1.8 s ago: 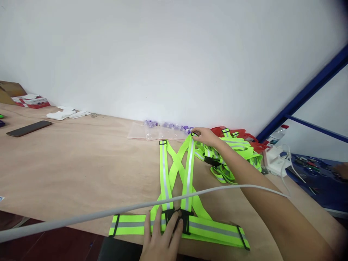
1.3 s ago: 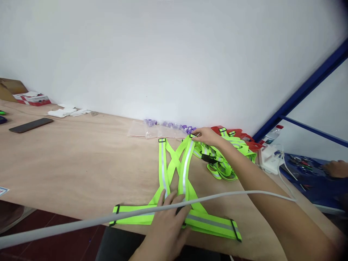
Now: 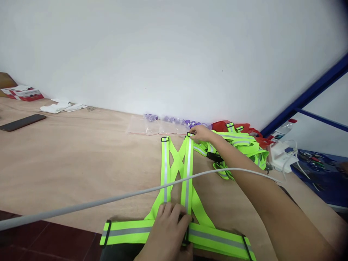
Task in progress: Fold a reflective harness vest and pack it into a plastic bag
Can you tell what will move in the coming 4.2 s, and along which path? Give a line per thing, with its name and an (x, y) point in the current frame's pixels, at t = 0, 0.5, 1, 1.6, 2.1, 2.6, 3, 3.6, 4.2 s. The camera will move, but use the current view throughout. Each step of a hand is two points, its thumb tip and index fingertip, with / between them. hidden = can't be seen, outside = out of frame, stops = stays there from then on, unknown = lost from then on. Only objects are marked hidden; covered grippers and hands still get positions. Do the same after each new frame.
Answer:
neon yellow reflective harness vest: (177, 199) (174, 198) (176, 198) (181, 197) (184, 199) (184, 200) (184, 201) (185, 201) (186, 199)
left hand: (189, 245)/(190, 222) (190, 247)/(189, 222) (191, 244)/(190, 220) (198, 246)/(195, 223) (203, 250)/(199, 224) (205, 250)/(203, 225) (205, 248)/(203, 226) (203, 251)/(202, 229) (204, 255)/(203, 230)
right hand: (192, 137)/(189, 135) (178, 139)/(176, 135) (191, 144)/(189, 142) (195, 141)/(193, 139) (192, 146)/(189, 145) (171, 143)/(168, 140) (172, 146)/(171, 144) (175, 144)/(174, 140) (177, 141)/(176, 138)

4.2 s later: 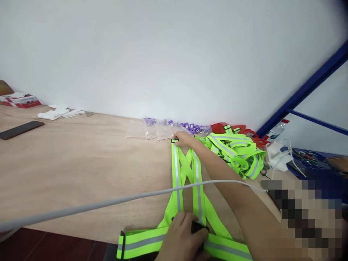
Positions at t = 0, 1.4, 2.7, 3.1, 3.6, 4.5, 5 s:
neon yellow reflective harness vest: (188, 202) (188, 203) (188, 196) (186, 188) stops
left hand: (209, 258)/(206, 233) (208, 259)/(208, 231) (137, 222)/(144, 208) (136, 211)/(142, 200) (130, 211)/(137, 197) (131, 209)/(136, 194) (124, 226)/(125, 201)
right hand: (177, 144)/(175, 141) (176, 144)/(173, 142) (233, 218)/(227, 202) (226, 210)/(222, 191) (240, 221)/(233, 203) (259, 234)/(249, 215) (254, 246)/(258, 224)

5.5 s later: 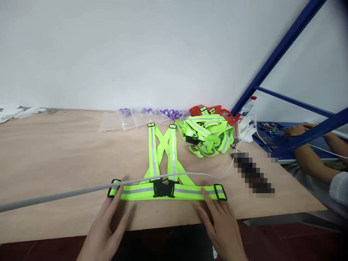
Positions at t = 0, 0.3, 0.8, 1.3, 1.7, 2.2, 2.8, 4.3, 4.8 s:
left hand: (128, 210)/(122, 183) (122, 203)/(112, 181) (119, 202)/(120, 184) (124, 202)/(130, 184) (128, 207)/(129, 183) (129, 204)/(123, 180) (127, 199)/(123, 178) (126, 200)/(125, 179) (135, 196)/(130, 173)
right hand: (201, 207)/(201, 187) (202, 206)/(206, 185) (205, 204)/(211, 183) (206, 204)/(214, 183) (206, 203)/(216, 182) (206, 204)/(218, 184) (212, 210)/(212, 191) (166, 196)/(158, 189) (165, 201)/(158, 193)

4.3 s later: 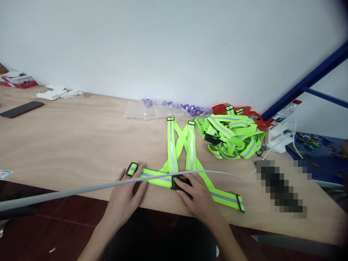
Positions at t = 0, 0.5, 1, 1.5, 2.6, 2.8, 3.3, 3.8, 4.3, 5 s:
left hand: (144, 181)/(145, 163) (155, 179)/(151, 158) (148, 181)/(148, 163) (159, 198)/(155, 173) (196, 221)/(197, 192) (197, 219)/(202, 200) (189, 195)/(190, 182) (171, 174)/(174, 164) (177, 182)/(181, 178) (173, 190)/(183, 179)
right hand: (180, 187)/(174, 179) (180, 191)/(173, 182) (172, 194)/(167, 181) (164, 198)/(159, 184) (157, 212)/(157, 195) (173, 231)/(165, 224) (193, 195)/(185, 182) (193, 189)/(194, 187) (196, 191)/(195, 191) (196, 190)/(190, 184)

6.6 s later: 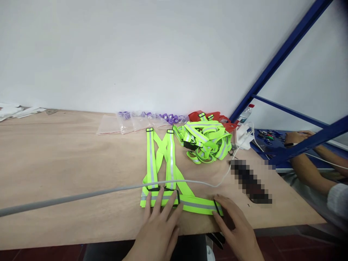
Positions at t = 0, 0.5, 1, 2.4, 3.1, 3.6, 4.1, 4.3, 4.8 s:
neon yellow reflective harness vest: (163, 176) (163, 175) (163, 174) (162, 174) (161, 172) (162, 170) (161, 171) stops
left hand: (168, 222)/(186, 202) (168, 222)/(185, 205) (169, 221)/(185, 203) (170, 221)/(185, 203) (179, 224)/(184, 207) (175, 219)/(181, 211) (174, 242)/(180, 220) (172, 241)/(177, 223) (155, 232)/(163, 240)
right hand: (217, 212)/(214, 199) (222, 214)/(217, 198) (221, 214)/(216, 199) (218, 208)/(222, 198) (167, 213)/(162, 212) (146, 205)/(146, 207) (152, 202)/(144, 207) (147, 204)/(141, 208) (144, 207)/(140, 209)

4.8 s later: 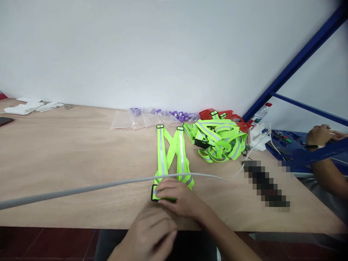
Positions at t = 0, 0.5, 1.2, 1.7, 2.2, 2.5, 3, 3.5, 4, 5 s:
left hand: (172, 224)/(180, 232) (160, 201)/(168, 198) (165, 202)/(172, 192) (177, 211)/(180, 187) (186, 213)/(190, 187) (190, 214)/(192, 188) (192, 215)/(192, 188) (191, 215)/(192, 189) (190, 215)/(192, 190) (183, 212)/(187, 187)
right hand: (159, 200)/(155, 202) (174, 187)/(167, 189) (189, 200)/(183, 195) (187, 198)/(187, 193) (189, 193)/(192, 191) (189, 173)/(186, 174) (191, 171)/(187, 163) (191, 170)/(188, 158) (192, 165)/(189, 160) (194, 204)/(184, 192)

